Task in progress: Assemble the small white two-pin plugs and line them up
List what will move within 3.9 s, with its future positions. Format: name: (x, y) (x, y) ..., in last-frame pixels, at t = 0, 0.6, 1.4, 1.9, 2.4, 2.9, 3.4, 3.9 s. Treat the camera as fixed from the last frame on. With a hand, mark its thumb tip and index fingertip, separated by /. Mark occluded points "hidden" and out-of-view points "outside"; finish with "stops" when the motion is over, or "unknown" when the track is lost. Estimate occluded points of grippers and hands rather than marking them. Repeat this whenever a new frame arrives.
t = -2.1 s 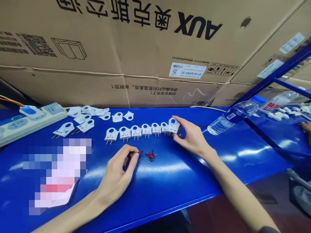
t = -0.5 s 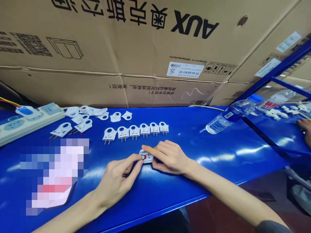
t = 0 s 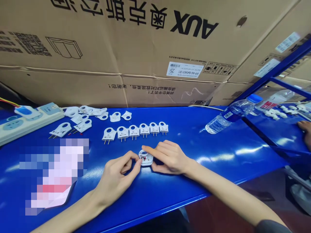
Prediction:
white two-pin plug: (146, 158) (147, 156) (147, 154) (146, 157) (146, 160) (145, 163) (162, 134) (173, 128)
left hand: (140, 160)/(138, 166) (140, 160)/(139, 159) (139, 161)/(140, 161) (139, 160)/(140, 159) (140, 160)/(138, 155) (142, 162)/(142, 159) (140, 160)/(142, 154) (142, 162)/(144, 154)
right hand: (153, 157)/(143, 147) (154, 156)/(144, 145) (154, 154)/(145, 144) (153, 156)/(143, 147) (152, 160)/(143, 148) (151, 163)/(142, 150) (165, 140)/(160, 124) (177, 133)/(171, 122)

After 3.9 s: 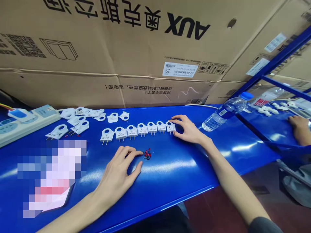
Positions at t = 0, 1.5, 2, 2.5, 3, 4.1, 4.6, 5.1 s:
white two-pin plug: (161, 126) (144, 148) (144, 152) (144, 155) (144, 157) (163, 127) stops
white two-pin plug: (152, 127) (152, 127) (152, 127) (152, 127) (152, 127) (152, 127) (152, 135) (151, 146)
left hand: (141, 161)/(143, 153) (136, 157)/(139, 155) (135, 157)/(141, 156) (138, 159)/(137, 156) (140, 158)/(140, 151) (141, 162)/(145, 158) (143, 163)/(147, 159) (144, 165)/(148, 161)
right hand: (174, 132)/(168, 121) (148, 158)/(141, 141) (146, 161)/(141, 143) (144, 165)/(139, 148) (144, 167)/(140, 150) (163, 135)/(160, 121) (155, 141)/(153, 137) (155, 153)/(152, 148)

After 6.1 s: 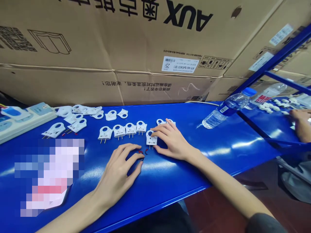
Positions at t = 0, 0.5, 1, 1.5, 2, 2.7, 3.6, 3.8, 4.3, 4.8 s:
white two-pin plug: (151, 138) (150, 139) (144, 148) (144, 151) (143, 152) (143, 153) (145, 146) (152, 129) (154, 124) (152, 125)
left hand: (140, 160)/(144, 156) (139, 158)/(143, 156) (137, 155)/(139, 154) (136, 154)/(137, 155) (137, 155)/(136, 157) (138, 154)/(135, 151) (135, 153)/(134, 148) (136, 154)/(136, 151) stops
right hand: (155, 145)/(151, 138) (155, 146)/(149, 139) (150, 153)/(141, 146) (149, 155)/(141, 149) (149, 157)/(141, 150) (150, 159)/(143, 155) (152, 152)/(146, 148) (156, 137)/(153, 132) (157, 128)/(155, 125) (157, 130)/(155, 126)

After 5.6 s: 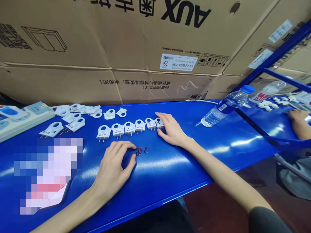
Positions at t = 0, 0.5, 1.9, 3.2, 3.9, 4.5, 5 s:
white two-pin plug: (140, 125) (139, 125) (137, 142) (135, 145) (135, 148) (135, 149) (141, 124)
small red wired component: hidden (139, 150) (134, 146) (134, 147) (134, 149) hidden hidden
left hand: (134, 153)/(135, 149) (137, 154)/(138, 150) (130, 148)/(132, 148) (130, 150)/(131, 150) (133, 151)/(128, 142) (135, 151)/(133, 147) (133, 155)/(132, 151)
right hand: (159, 129)/(155, 114) (147, 139)/(141, 128) (147, 148)/(141, 146) (146, 154)/(142, 153) (146, 156)/(141, 156) (144, 158)/(140, 157) (147, 129)/(143, 127)

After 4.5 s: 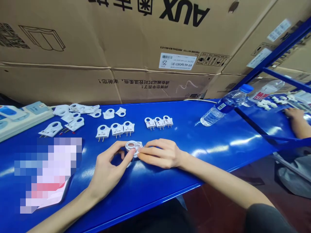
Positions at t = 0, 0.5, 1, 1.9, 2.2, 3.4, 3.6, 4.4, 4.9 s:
white two-pin plug: (134, 148) (140, 123) (138, 124) stops
white two-pin plug: (128, 127) (128, 127) (128, 127) (129, 134) (130, 133) (136, 142) (134, 142) (132, 143) (131, 144)
left hand: (134, 150)/(133, 146) (132, 155)/(131, 151) (127, 157)/(128, 156) (130, 150)/(134, 150) (130, 150)/(133, 148) (134, 148)/(132, 148) (133, 148)/(131, 148) (132, 149)/(122, 144) (130, 147)/(120, 144)
right hand: (143, 157)/(140, 156) (146, 128)/(143, 127) (144, 128)/(141, 126) (137, 140)/(131, 138) (139, 139)/(132, 138) (143, 149)/(140, 149) (142, 152)/(139, 152) stops

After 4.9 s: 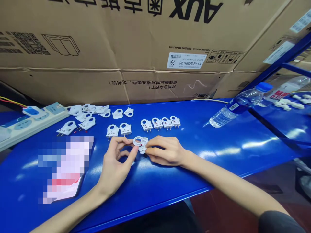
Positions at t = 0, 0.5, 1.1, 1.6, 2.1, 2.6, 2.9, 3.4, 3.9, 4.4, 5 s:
white two-pin plug: (140, 144) (139, 142) (135, 129) (135, 128) hidden hidden hidden (137, 126) stops
white two-pin plug: (125, 128) (125, 128) (125, 128) (125, 128) (125, 128) (125, 128) (123, 129) (146, 127) (140, 141) (140, 139) (139, 139)
small red wired component: hidden hidden hidden hidden hidden hidden (149, 158) (139, 145) (137, 142) (138, 143) hidden
left hand: (138, 147)/(129, 143) (136, 145)/(129, 142) (141, 154)/(140, 155) (144, 156)/(143, 157) (143, 157)/(143, 160) (149, 165)/(150, 169) (148, 162)/(150, 164) (139, 149)/(138, 148) (135, 147)/(134, 145) stops
right hand: (149, 152)/(146, 151) (150, 152)/(144, 150) (139, 133)/(137, 133) (140, 133)/(134, 131) (139, 135)/(129, 130) (134, 142)/(125, 136) (133, 142)/(125, 138) (154, 139)/(149, 137) (150, 150)/(144, 149) (154, 146)/(146, 146) (152, 146)/(144, 145)

